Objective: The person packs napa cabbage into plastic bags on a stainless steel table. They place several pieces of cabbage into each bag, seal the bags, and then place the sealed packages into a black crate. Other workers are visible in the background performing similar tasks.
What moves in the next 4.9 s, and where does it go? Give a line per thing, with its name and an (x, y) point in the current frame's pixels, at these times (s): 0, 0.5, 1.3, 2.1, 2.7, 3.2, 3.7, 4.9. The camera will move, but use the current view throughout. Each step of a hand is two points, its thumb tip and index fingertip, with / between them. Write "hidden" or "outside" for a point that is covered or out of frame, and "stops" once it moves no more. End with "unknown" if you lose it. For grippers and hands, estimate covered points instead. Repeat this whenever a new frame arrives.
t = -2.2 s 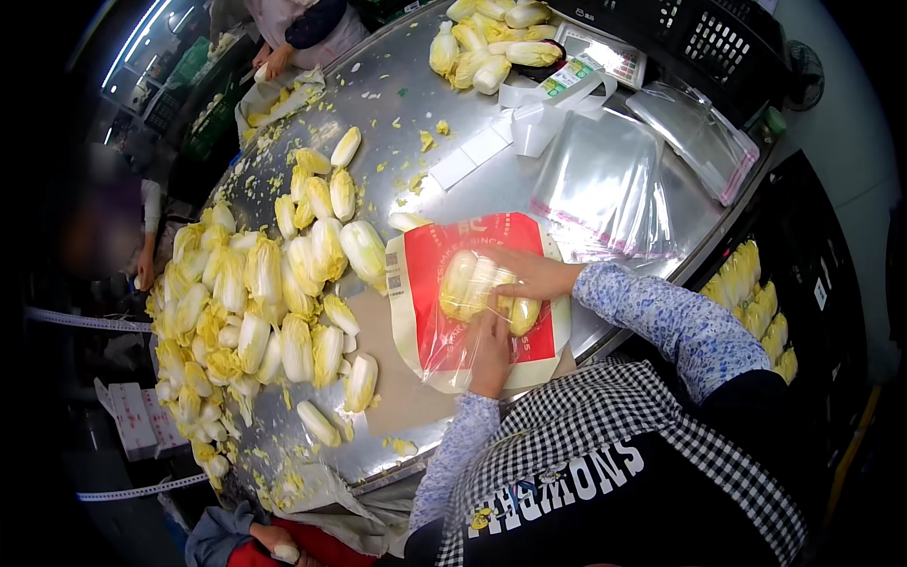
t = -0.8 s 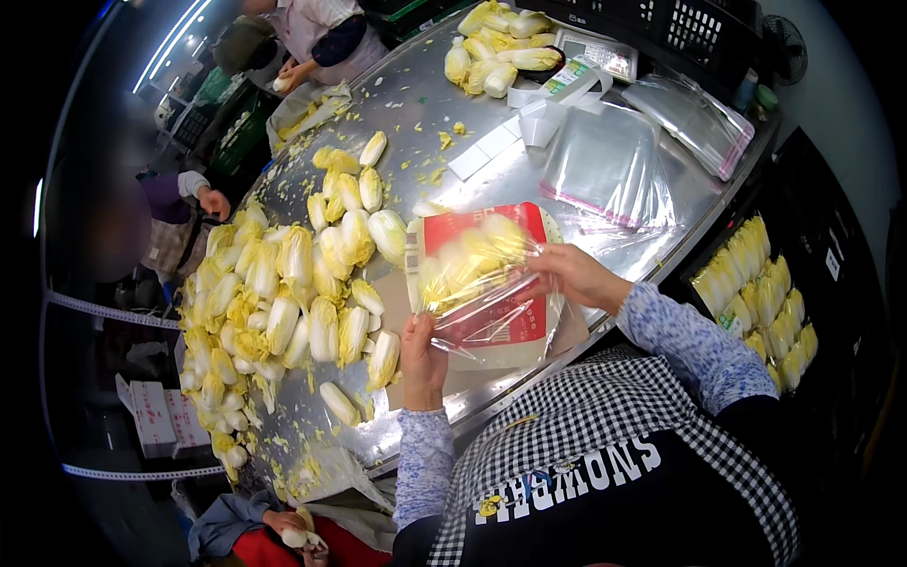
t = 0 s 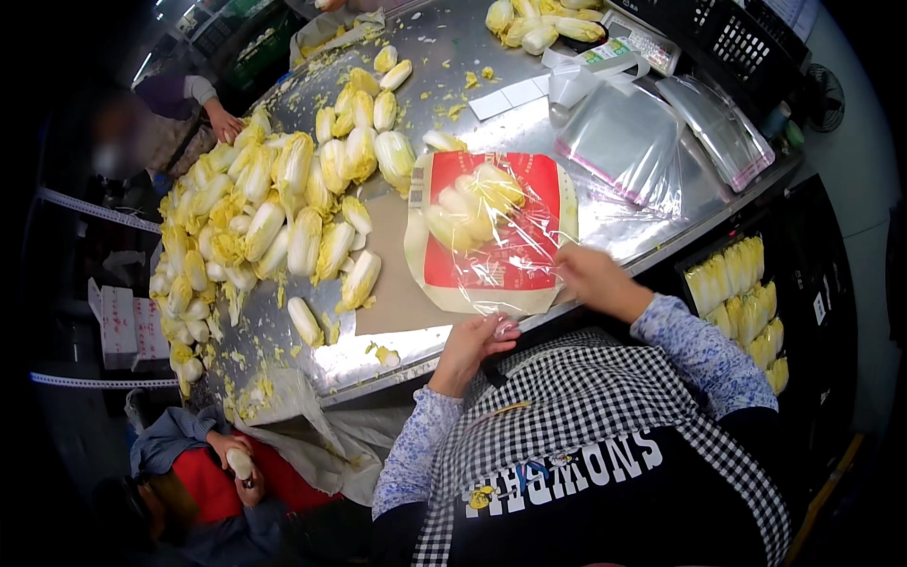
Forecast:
clear bag packed with cabbage: (485, 227) (483, 228) (486, 233) (487, 223) (481, 220) (481, 225) (490, 213) (682, 275)
left hand: (495, 317)/(507, 318) (488, 316)/(505, 314) (489, 318)/(505, 316) (471, 294)/(481, 265) (432, 224)/(446, 239) (430, 223)/(424, 216) (489, 247)/(482, 198) (680, 275)/(679, 232)
right hand: (559, 273)/(558, 261) (501, 327)/(501, 320) (536, 357)/(537, 352) (557, 229)/(528, 215) (526, 189)/(530, 197) (528, 208)/(529, 209) (501, 187)/(506, 174) (706, 276)/(688, 276)

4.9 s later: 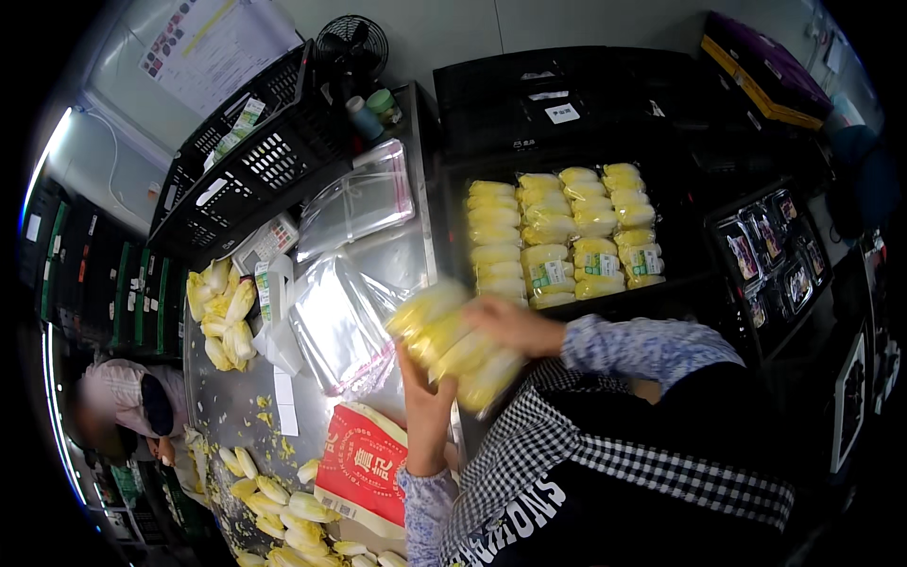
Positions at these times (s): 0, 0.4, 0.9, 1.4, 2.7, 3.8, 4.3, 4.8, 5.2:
clear bag packed with cabbage: (453, 344) (555, 276) hidden hidden hidden hidden hidden hidden hidden
red and cream printed wrapping sheet: (366, 465) (366, 465) (385, 473) (386, 498) (383, 520) (383, 520) (379, 516) (366, 511) (396, 513)
baby napa cabbage: (394, 566) (394, 566) (394, 566) outside (365, 478) (403, 496) (406, 481) hidden hidden
baby napa cabbage: outside outside outside outside outside (381, 474) (389, 469) (389, 471) hidden
baby napa cabbage: hidden hidden hidden hidden outside (354, 471) (366, 461) (369, 461) hidden
left hand: (443, 365)/(410, 339) (427, 358)/(426, 345) (440, 476)/(405, 484) (425, 558)/(404, 560) outside (397, 475)/(368, 462) (425, 479)/(373, 460) (404, 474)/(360, 460) (368, 478)/(351, 463)
right hand: (463, 314)/(464, 321) (570, 255)/(577, 265) (451, 335)/(445, 335) (410, 491)/(410, 493) (376, 456)/(353, 457) (427, 477)/(399, 471) (430, 474)/(402, 461) (430, 474)/(415, 481) (402, 473)/(388, 484)

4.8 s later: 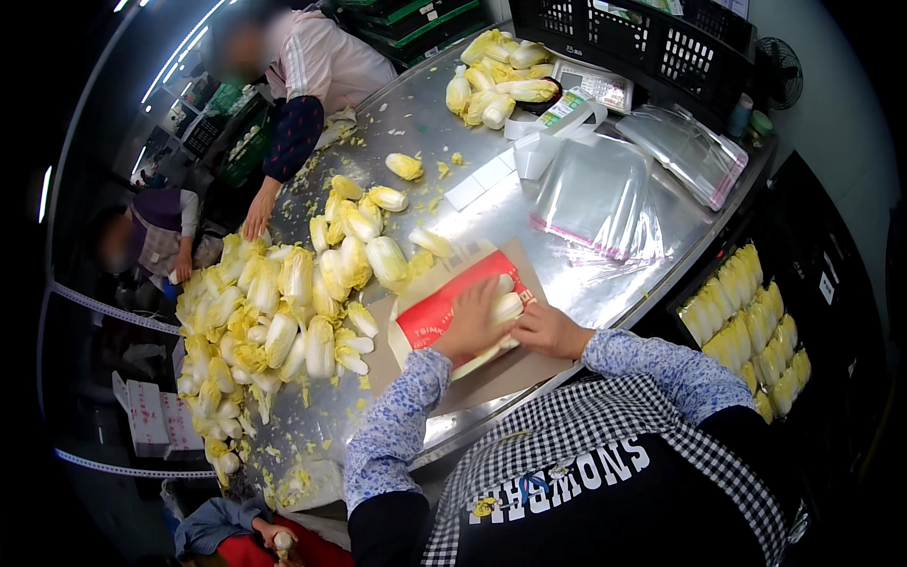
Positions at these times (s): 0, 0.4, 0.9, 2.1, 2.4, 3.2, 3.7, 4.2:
red and cream printed wrapping sheet: (461, 312) (471, 339) (474, 338) (497, 336) (496, 336) (536, 299) (543, 251) (524, 275)
clear self-seal plastic bag: hidden hidden (597, 191) (597, 191) (592, 193) (589, 195) (581, 178) (500, 196)
left hand: (511, 322)/(495, 276) (478, 293)/(476, 270) (495, 310)/(491, 308) (522, 346)/(502, 314) (524, 347)/(501, 313) (534, 293)/(517, 267) (573, 243)/(556, 220) (509, 239)/(493, 228)
right hand: (528, 344)/(515, 336) (509, 320)/(492, 315) (511, 325)/(500, 317) (582, 223)/(587, 209) (580, 221)/(583, 216) (580, 209)/(581, 203) (575, 203)/(569, 198) (502, 229)/(492, 216)

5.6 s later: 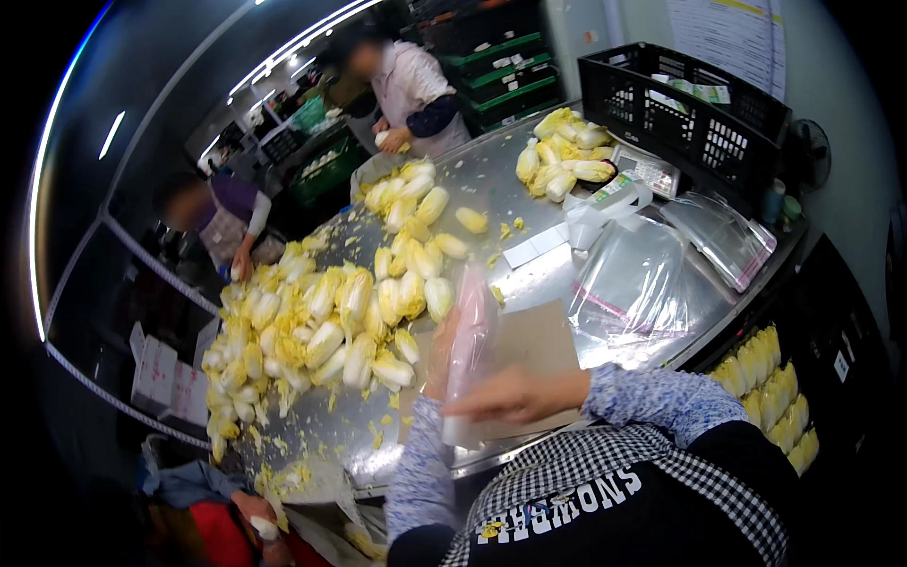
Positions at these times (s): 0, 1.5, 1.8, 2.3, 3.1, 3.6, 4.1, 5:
red and cream printed wrapping sheet: (468, 347) (451, 286) (534, 354) stops
clear self-seal plastic bag: (472, 319) (577, 344) (587, 284) (527, 354) (534, 361) stops
baby napa cabbage: hidden (607, 345) (627, 296) (572, 350) (569, 357) (569, 357) (569, 357) (566, 369)
baby napa cabbage: hidden (579, 350) (599, 297) (547, 343) stops
baby napa cabbage: hidden (548, 350) (566, 300) (527, 336) stops
baby napa cabbage: (359, 361) (359, 361) (359, 361) (359, 361) (372, 380) (376, 400) (488, 393) (535, 373)
left hand: (473, 330)/(492, 326) (450, 344)/(464, 332) (481, 408)/(498, 395) (398, 381)/(405, 362) (363, 376)/(374, 371) (366, 388)/(370, 388) (508, 408)/(490, 399) (540, 388)/(528, 360)
right hand: (478, 406)/(451, 383) (597, 295)/(594, 310) (615, 234)/(611, 250) (535, 396)/(532, 376) (520, 390)/(521, 384) (518, 401)/(518, 384) (502, 386)/(506, 380) (570, 343)/(581, 344)

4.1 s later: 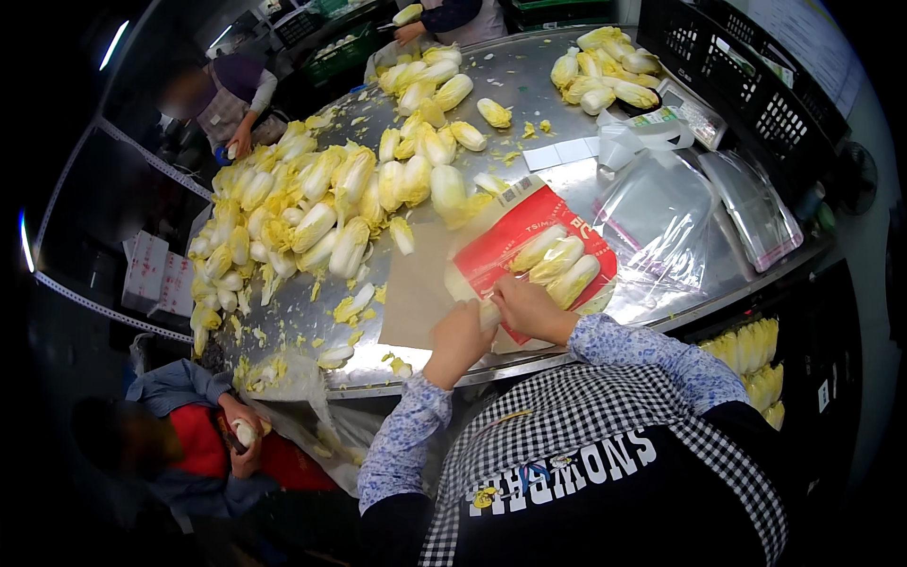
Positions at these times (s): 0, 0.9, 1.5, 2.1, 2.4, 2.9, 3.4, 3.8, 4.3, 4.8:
baby napa cabbage: (556, 262) (552, 260) (554, 255) (556, 257) (556, 250) (557, 245) stops
baby napa cabbage: (539, 248) (535, 248) (538, 242) (542, 241) (544, 235) (550, 230) stops
baby napa cabbage: (479, 305) (534, 291) (536, 281) (542, 285) (547, 279) (552, 274) (560, 268) (565, 269) stops
left hand: (497, 326)/(480, 312) (536, 310)/(529, 276) (532, 303)/(531, 271) (539, 306)/(544, 273) (539, 305)/(547, 272) (536, 299)/(541, 269) (548, 293)/(554, 266) (549, 293)/(560, 266) (547, 297)/(555, 270) (566, 292)/(570, 267)
right hand: (496, 300)/(501, 294) (576, 267)/(587, 271) (577, 260)/(584, 253) (582, 260)/(586, 259) (585, 253)/(586, 250) (581, 250)/(587, 223) (579, 249)/(587, 218) (581, 243)/(588, 224) (578, 249)/(586, 228) (579, 251)/(587, 224)

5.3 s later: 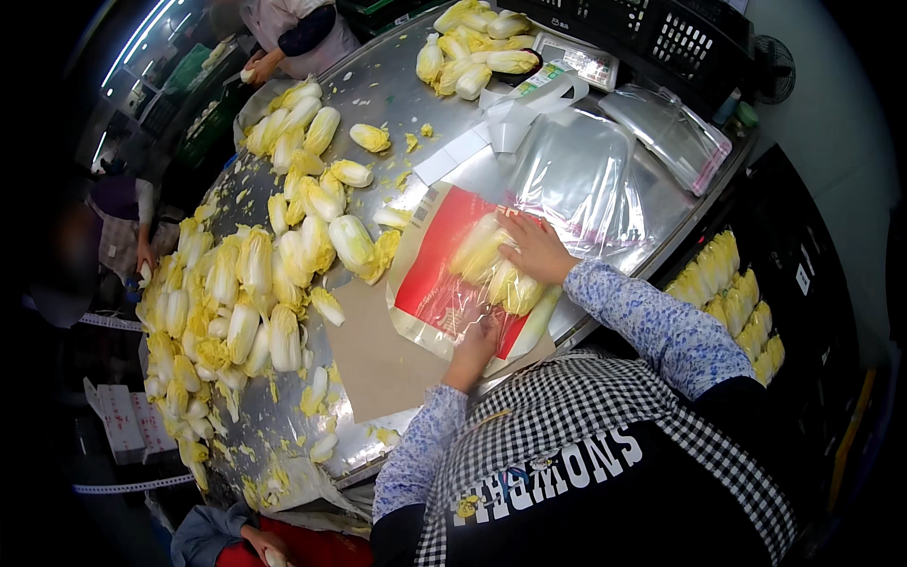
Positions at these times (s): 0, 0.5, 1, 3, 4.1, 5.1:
baby napa cabbage: (523, 292) (523, 292) (535, 278) (501, 255) (509, 249) (511, 246)
baby napa cabbage: (486, 255) (486, 255) (494, 250) (457, 270) (466, 262) (471, 263)
baby napa cabbage: (472, 244) (472, 244) (478, 241) (438, 283) (447, 279) (451, 277)
baby napa cabbage: (503, 281) (503, 281) (515, 269) (479, 268) (485, 260) (489, 259)
left hand: (499, 325)/(487, 298) (378, 377)/(374, 370) (390, 268)/(377, 239) (467, 360)/(475, 362) (478, 368)/(491, 366) (482, 360)/(497, 359)
right hand: (504, 251)/(502, 216) (508, 245)/(505, 214) (511, 304)/(505, 327) (506, 383)/(495, 370) (585, 387)/(579, 381) (526, 392)/(526, 384)

